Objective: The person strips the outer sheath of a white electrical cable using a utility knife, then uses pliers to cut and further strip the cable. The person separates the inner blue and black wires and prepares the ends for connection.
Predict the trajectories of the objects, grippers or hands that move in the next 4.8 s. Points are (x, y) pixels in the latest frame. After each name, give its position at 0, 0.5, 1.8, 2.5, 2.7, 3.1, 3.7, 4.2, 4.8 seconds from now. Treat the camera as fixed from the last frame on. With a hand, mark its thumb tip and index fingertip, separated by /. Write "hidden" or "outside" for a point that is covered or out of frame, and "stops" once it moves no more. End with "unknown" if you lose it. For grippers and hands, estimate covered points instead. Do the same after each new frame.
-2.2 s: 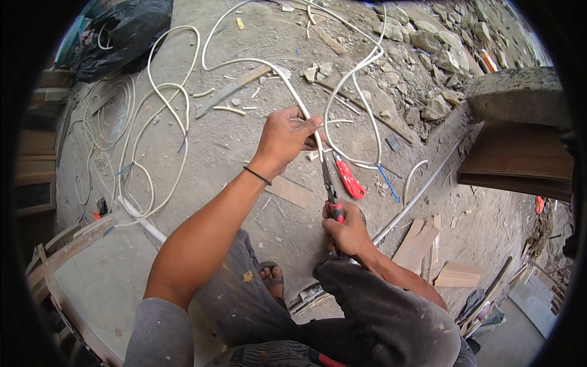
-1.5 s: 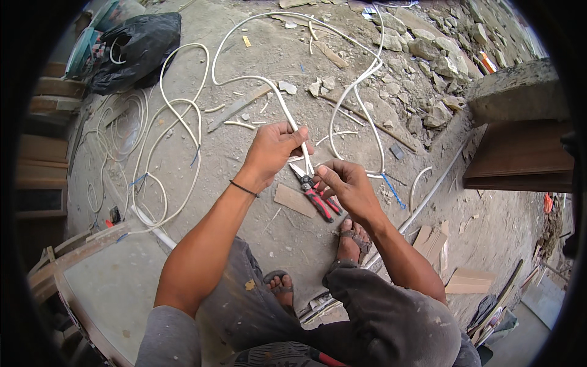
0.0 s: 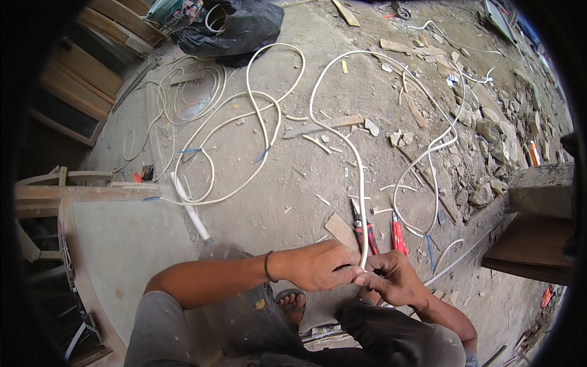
white electrical cable: (361, 188) (366, 242) (368, 216) (364, 247) (368, 231) (382, 201) (358, 178) (344, 184) (322, 175)
left hand: (358, 278)/(350, 279) (329, 327)/(330, 318) (366, 269)/(359, 274) (333, 317)/(334, 312) (333, 305)/(340, 304) (381, 247)/(392, 240) (402, 216)/(400, 214) (406, 210)/(411, 201) (394, 200)/(395, 192)
right hand: (354, 285)/(366, 287) (376, 333)/(383, 329) (394, 271)/(394, 268) (373, 328)/(366, 318) (380, 307)/(377, 299) (408, 268)/(409, 262) (410, 214)/(412, 201) (408, 223)/(407, 207) (391, 244)/(396, 239)

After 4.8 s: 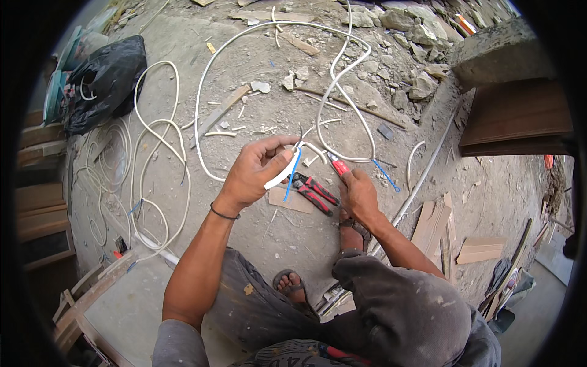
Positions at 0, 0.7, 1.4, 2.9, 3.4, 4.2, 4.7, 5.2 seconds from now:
white electrical cable: (211, 175) (211, 173) (223, 166) (236, 184) (233, 177) (234, 174) (234, 168) (210, 165)
red utility knife: (340, 169) (340, 175) (353, 149) (336, 155) (334, 150) (329, 154) (363, 155) (332, 178)
left hand: (295, 154)/(299, 141) (288, 148)/(294, 132) (316, 171)/(314, 141) (310, 119)/(311, 129) (318, 126)/(317, 137) (302, 125)/(302, 131) (323, 145)/(319, 147) (298, 140)/(296, 141)
right hand: (343, 185)/(346, 178) (345, 186)/(348, 175) (324, 160)/(320, 159) (335, 155)/(333, 133) (333, 150)/(331, 133) (327, 157)/(325, 136) (371, 124)/(360, 124) (330, 159)/(316, 146)

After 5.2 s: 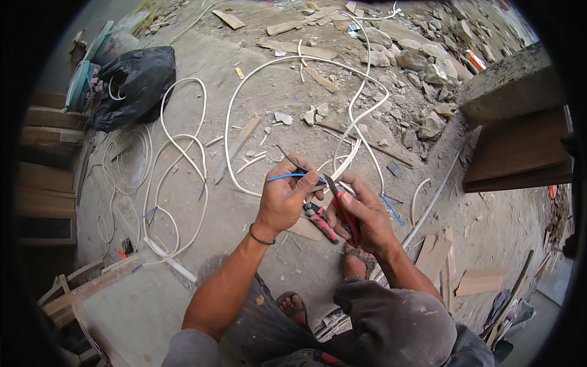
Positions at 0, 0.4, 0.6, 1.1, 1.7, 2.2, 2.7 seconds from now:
white electrical cable: (238, 186) (240, 186) (247, 183) (208, 210) (187, 196) (165, 181) (170, 144)
red utility knife: (344, 209) (343, 199) (329, 209) hidden hidden hidden (291, 263)
left hand: (318, 174)/(315, 174) (330, 188)/(321, 185) (344, 193)/(333, 189) (257, 154)/(248, 158) (232, 179)/(226, 176) (209, 202)/(208, 199) (184, 169)/(190, 170)
right hand: (344, 192)/(332, 180) (347, 196)/(338, 187) (342, 188)/(335, 189) (359, 186)/(366, 174) outside outside unknown

